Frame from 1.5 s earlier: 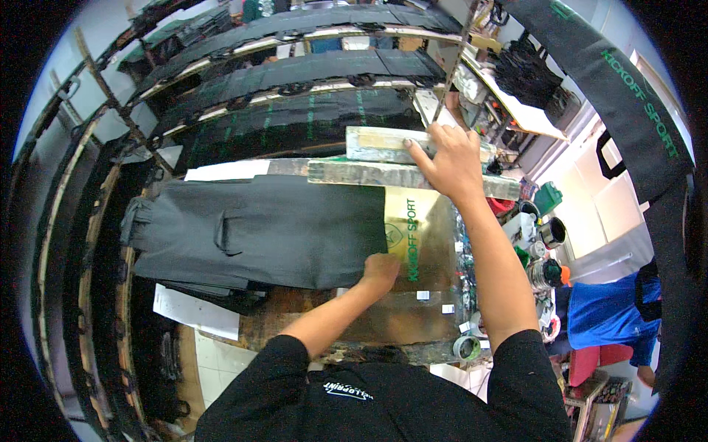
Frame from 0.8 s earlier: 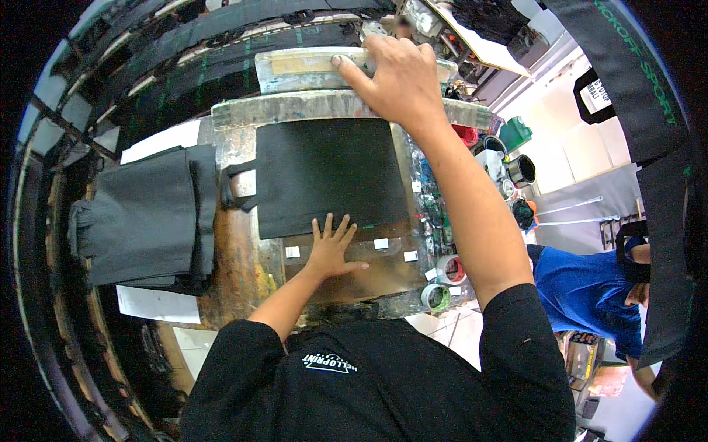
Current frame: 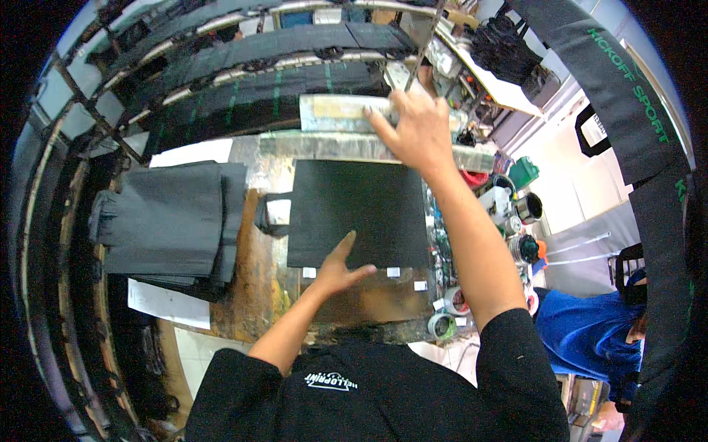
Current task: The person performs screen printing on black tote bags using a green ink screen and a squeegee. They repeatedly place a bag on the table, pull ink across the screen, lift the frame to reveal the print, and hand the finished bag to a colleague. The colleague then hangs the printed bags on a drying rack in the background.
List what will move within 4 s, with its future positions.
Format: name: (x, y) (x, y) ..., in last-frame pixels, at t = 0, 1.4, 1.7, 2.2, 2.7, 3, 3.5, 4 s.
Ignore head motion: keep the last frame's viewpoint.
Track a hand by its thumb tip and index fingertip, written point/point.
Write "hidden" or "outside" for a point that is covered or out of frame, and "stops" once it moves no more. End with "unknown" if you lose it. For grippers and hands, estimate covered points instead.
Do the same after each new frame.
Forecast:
wooden squeegee: (376, 114) (362, 228) (356, 179) (353, 152) (359, 157) (361, 154) (360, 192) (359, 264)
green-inked screen frame: (376, 149) (360, 212) (358, 216) (356, 221) (360, 210) stops
black tote bag: (356, 214) (274, 208) stops
left hand: (369, 271)/(352, 233) (276, 269)/(303, 275) (276, 273)/(302, 282) (283, 276)/(307, 302) (348, 173)/(333, 150) (348, 156)/(331, 145) (343, 195)/(327, 187) (342, 272)/(326, 261)
right hand: (369, 113)/(396, 106) (375, 238)/(371, 217) (367, 187)/(364, 166) (363, 158)/(361, 137) (368, 157)/(364, 149) (383, 162)/(384, 150) (385, 201)/(382, 182) (390, 274)/(387, 257)

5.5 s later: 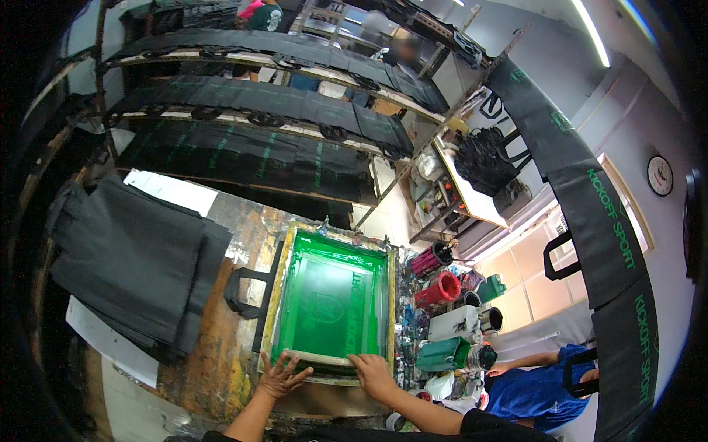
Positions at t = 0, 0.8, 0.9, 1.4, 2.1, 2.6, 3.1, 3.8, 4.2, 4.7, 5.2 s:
wooden squeegee: (332, 360) (390, 265) (392, 261) (423, 249) (411, 229) (412, 222) (417, 216) (413, 223) (402, 233) (407, 261) (395, 248)
green-inked screen frame: (333, 303) (372, 285) (372, 279) (381, 264) (383, 250) (384, 241) (384, 237) (380, 239) (372, 248) (380, 272) (378, 271)
black tote bag: (250, 293) (250, 293) (250, 293) (250, 293) (322, 304) (356, 324) outside outside hidden hidden hidden
left hand: (304, 382)/(312, 369) (370, 309)/(381, 238) (381, 315)/(394, 233) (387, 291)/(405, 211) (398, 277)/(410, 197) (393, 269)/(403, 191) (390, 260)/(402, 184) (386, 268)/(401, 191) (379, 279)/(395, 201) (384, 302)/(412, 216) (371, 353)/(392, 305)
right hand: (356, 372)/(350, 357) (395, 271)/(418, 264) (394, 261)/(415, 257) (435, 266)/(463, 243) (373, 358)/(389, 349) (434, 339)/(439, 328) outside outside (523, 419)/(533, 415) (406, 258)/(423, 236) (394, 251)/(412, 245)

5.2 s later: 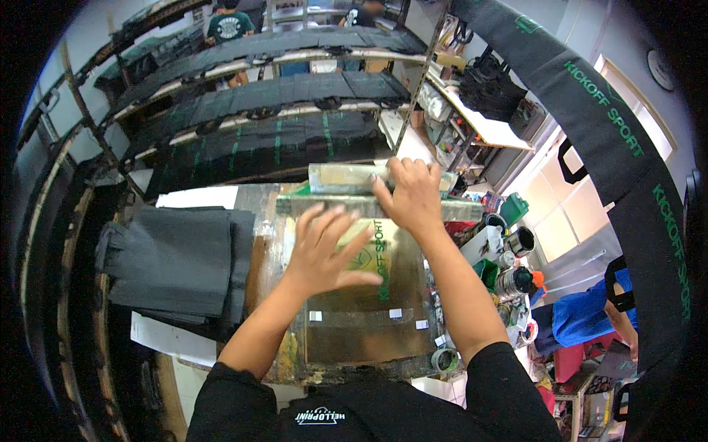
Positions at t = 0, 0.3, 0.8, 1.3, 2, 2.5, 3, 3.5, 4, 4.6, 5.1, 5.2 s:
wooden squeegee: (376, 179) (368, 165) (385, 149) (381, 144) (380, 145) (377, 148) (371, 153) (374, 156) (373, 156) (368, 259) (366, 278) (368, 287)
green-inked screen frame: (378, 208) (378, 192) (380, 175) (378, 171) (377, 173) (381, 177) (374, 182) (370, 185) (374, 184) (361, 243) (359, 257) (359, 256)
black tote bag: (171, 262) (171, 262) (166, 278) (174, 276) (176, 262) (185, 260) (327, 267) (351, 260) (358, 261) (277, 257) stops
left hand: (376, 279)/(370, 225) (228, 294)/(199, 282) (223, 309)/(203, 298) (200, 290)/(197, 291) (187, 293)/(186, 310) (251, 296)/(253, 288) (391, 336)/(386, 305) (401, 330)/(389, 295) (406, 340)/(396, 304) (272, 292)/(299, 292) (283, 311)/(308, 312) (284, 311)/(306, 312)
right hand: (375, 182)/(392, 173) (378, 168)/(395, 156) (394, 154)/(410, 142) (394, 147)/(409, 141) (384, 146)/(402, 135) (381, 150)/(398, 143) (371, 156)/(393, 148) (370, 152)/(388, 136) (372, 158)/(393, 147) (380, 275)/(379, 248) (385, 288)/(382, 264) (385, 297)/(382, 273)

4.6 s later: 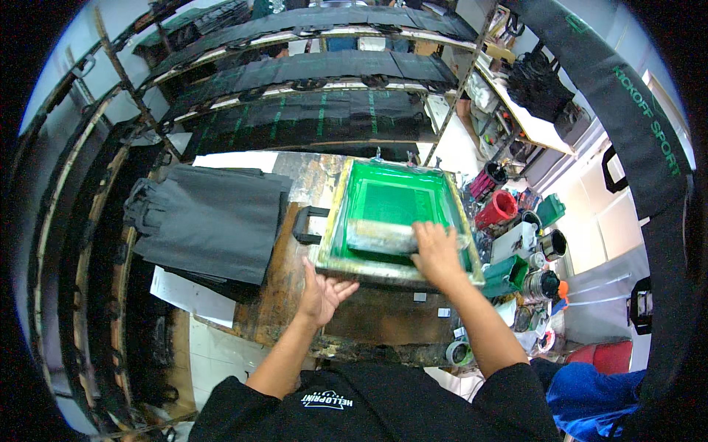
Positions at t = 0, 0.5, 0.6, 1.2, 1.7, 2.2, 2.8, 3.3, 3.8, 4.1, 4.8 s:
wooden squeegee: (403, 238) (398, 257) (398, 266) (395, 235) (392, 182) (394, 187) (395, 195) (394, 226) (387, 290) stops
green-inked screen frame: (398, 221) (394, 235) stops
left hand: (301, 256)/(329, 261) (310, 278)/(334, 284) (311, 278)/(332, 283) (312, 282)/(331, 290) (311, 288)/(325, 302) (359, 262)/(344, 268) (385, 197)/(367, 188) (383, 230)/(364, 220) (374, 298)/(357, 285) (366, 299)/(349, 269) (334, 309)/(318, 279)
right hand: (413, 255)/(416, 228) (415, 270)/(416, 245) (413, 279)/(414, 254) (407, 244)/(404, 224) (401, 193)/(398, 172) (405, 189)/(400, 178) (418, 205)/(418, 195) (418, 235)/(418, 224) (416, 301)/(414, 287) (412, 294)/(414, 278) (407, 303)/(401, 287)

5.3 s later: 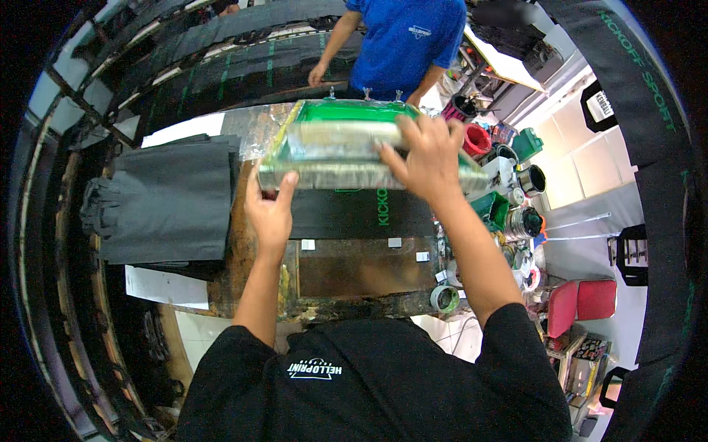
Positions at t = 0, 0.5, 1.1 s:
wooden squeegee: (371, 137) (369, 88) (373, 75)
green-inked screen frame: (367, 149) (372, 126) (372, 117)
black tote bag: (360, 213) (358, 190) (324, 178)
left hand: (292, 174)/(264, 156) (307, 237)/(278, 223) (248, 169)/(239, 157)
right hand: (381, 147)/(399, 122) (381, 86)/(408, 81) (383, 71)/(410, 73)

